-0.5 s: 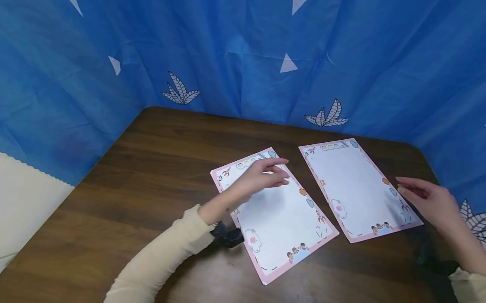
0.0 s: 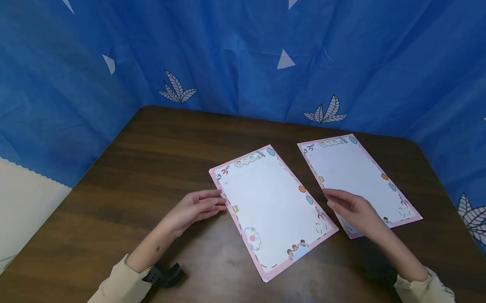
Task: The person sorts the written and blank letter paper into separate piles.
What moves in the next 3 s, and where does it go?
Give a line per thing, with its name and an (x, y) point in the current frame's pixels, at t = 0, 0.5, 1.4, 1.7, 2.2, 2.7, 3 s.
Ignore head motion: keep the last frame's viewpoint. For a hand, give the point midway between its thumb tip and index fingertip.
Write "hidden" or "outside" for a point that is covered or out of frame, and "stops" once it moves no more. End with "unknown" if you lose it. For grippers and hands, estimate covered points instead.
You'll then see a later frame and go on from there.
left hand: (218, 198) (211, 199) (213, 199) (212, 199) (213, 199) (207, 174) (215, 173)
right hand: (329, 199) (313, 201) (310, 203) (311, 203) (312, 200) (308, 206) (307, 209)

